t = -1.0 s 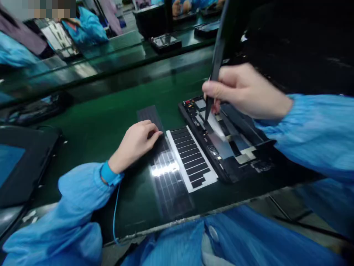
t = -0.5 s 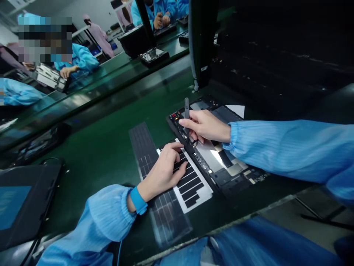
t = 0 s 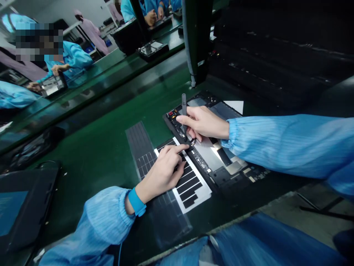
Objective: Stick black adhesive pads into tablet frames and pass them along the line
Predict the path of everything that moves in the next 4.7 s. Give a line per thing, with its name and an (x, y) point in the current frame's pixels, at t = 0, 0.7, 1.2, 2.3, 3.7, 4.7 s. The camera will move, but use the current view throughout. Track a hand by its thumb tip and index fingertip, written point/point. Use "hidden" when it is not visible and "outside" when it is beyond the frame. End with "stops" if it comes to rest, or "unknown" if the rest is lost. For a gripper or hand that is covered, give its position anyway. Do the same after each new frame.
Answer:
black tweezers: (184, 116) (187, 111) (185, 112) (192, 100) (172, 119) (170, 119)
open black tablet frame: (213, 144) (213, 144) (213, 144) (118, 102) (65, 138) (65, 138)
long clear film strip of pads: (157, 185) (157, 185) (157, 185) (157, 185) (157, 185) (133, 202)
left hand: (183, 163)/(181, 168) (183, 168)/(188, 175) (198, 183)/(204, 184) (94, 105)/(92, 105) (172, 142)/(172, 140) (137, 161)/(146, 159)
right hand: (177, 118)/(184, 125) (178, 115)/(184, 120) (178, 110)/(186, 118) (189, 107)/(196, 115) (173, 122)/(177, 122) (171, 122)/(178, 122)

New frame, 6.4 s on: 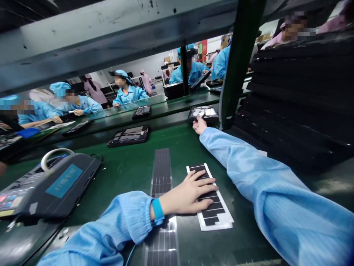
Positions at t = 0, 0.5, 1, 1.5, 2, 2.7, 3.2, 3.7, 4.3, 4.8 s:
black tweezers: hidden (226, 139) (307, 197) (234, 201) (240, 165) (223, 154) (228, 145) (172, 165) (165, 175) (172, 151)
open black tablet frame: (203, 115) (204, 139) (225, 173) stops
white sheet of black adhesive pads: (210, 197) (200, 192) (203, 192) (199, 190) (199, 191) stops
long clear film strip of pads: (162, 205) (162, 205) (162, 205) (162, 205) (162, 205) (162, 205) (162, 205) (170, 203) stops
left hand: (213, 204)/(220, 190) (206, 198)/(206, 180) (208, 202)/(203, 186) (209, 212)/(204, 195) (212, 209)/(204, 195) (202, 180)/(199, 175) (187, 172)/(195, 165) (172, 173)/(172, 159) (161, 193)/(167, 164) (161, 190)/(165, 163)
right hand: (194, 115)/(192, 117) (215, 142)/(220, 149) (284, 190)/(285, 227) (218, 213)/(218, 209) (215, 175)/(223, 176) (209, 158)/(220, 162) (210, 151)/(216, 153) (164, 177)/(168, 177) (156, 185)/(161, 189) (164, 159)/(169, 162)

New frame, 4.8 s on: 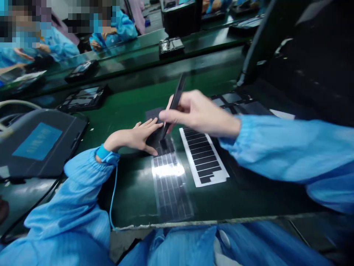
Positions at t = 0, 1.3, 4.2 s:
black tweezers: (174, 106) (222, 100) hidden
open black tablet frame: (243, 129) (243, 129) (165, 81)
left hand: (158, 153)/(163, 124) (210, 148)/(210, 151) (143, 81)/(140, 80)
right hand: (162, 118)/(168, 122) (213, 105)/(216, 110) (234, 107)/(243, 115)

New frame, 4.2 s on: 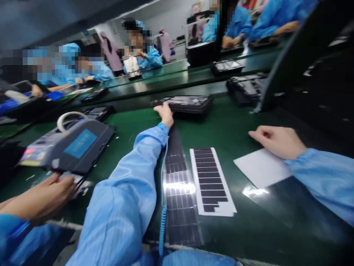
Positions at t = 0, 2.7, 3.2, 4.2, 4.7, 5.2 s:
black tweezers: hidden hidden (248, 135) (340, 158) outside outside
open black tablet frame: (185, 104) (161, 104) stops
open black tablet frame: (248, 88) (248, 88) (234, 90) (220, 92) (288, 160) (270, 176)
left hand: (166, 102)/(164, 102) (224, 144)/(220, 149) (227, 109)/(213, 99) (201, 83)/(204, 84) (262, 178)/(239, 175) (215, 191)/(212, 176)

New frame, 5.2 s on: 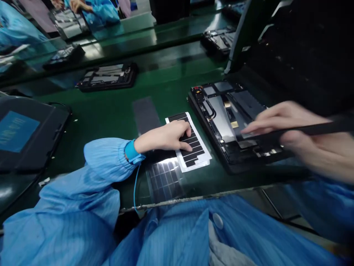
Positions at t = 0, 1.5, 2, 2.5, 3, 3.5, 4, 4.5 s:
black tweezers: (304, 131) (235, 99) (278, 52) (159, 114) (162, 113) (219, 84) (212, 88) (213, 86)
left hand: (191, 151)/(188, 139) (200, 132)/(202, 123) (196, 129)/(205, 131) unknown
right hand: (279, 133)/(250, 131) (212, 103)/(226, 110) (245, 60)/(251, 73) (150, 123)/(155, 125) (152, 122)/(158, 123) (206, 86)/(215, 94) (203, 90)/(206, 99) (204, 89)/(208, 98)

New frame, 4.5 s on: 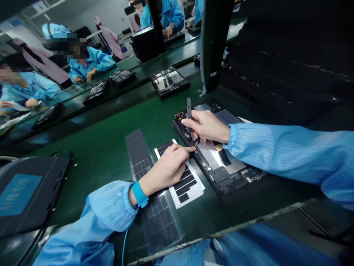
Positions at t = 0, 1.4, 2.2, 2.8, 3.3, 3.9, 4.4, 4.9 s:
black tweezers: (189, 117) (213, 98) (197, 107) hidden hidden (218, 189) (209, 186) (215, 121)
open black tablet frame: (218, 150) (226, 150) (92, 120) (86, 128) stops
open black tablet frame: (169, 81) (169, 81) (169, 81) (146, 95) (204, 122) (212, 140) stops
left hand: (183, 161)/(187, 167) (198, 136)/(182, 150) (93, 108)/(92, 109) (140, 105)/(142, 110) (181, 180)/(175, 175) (187, 191)/(173, 169) (187, 189)/(174, 170) (192, 177)/(176, 166)
right hand: (182, 121)/(188, 127) (209, 107)/(221, 108) (192, 114)/(200, 118) (162, 88)/(165, 92) (237, 117)/(260, 120) (195, 194)/(201, 196) (192, 197)/(195, 194) (193, 135)/(208, 137)

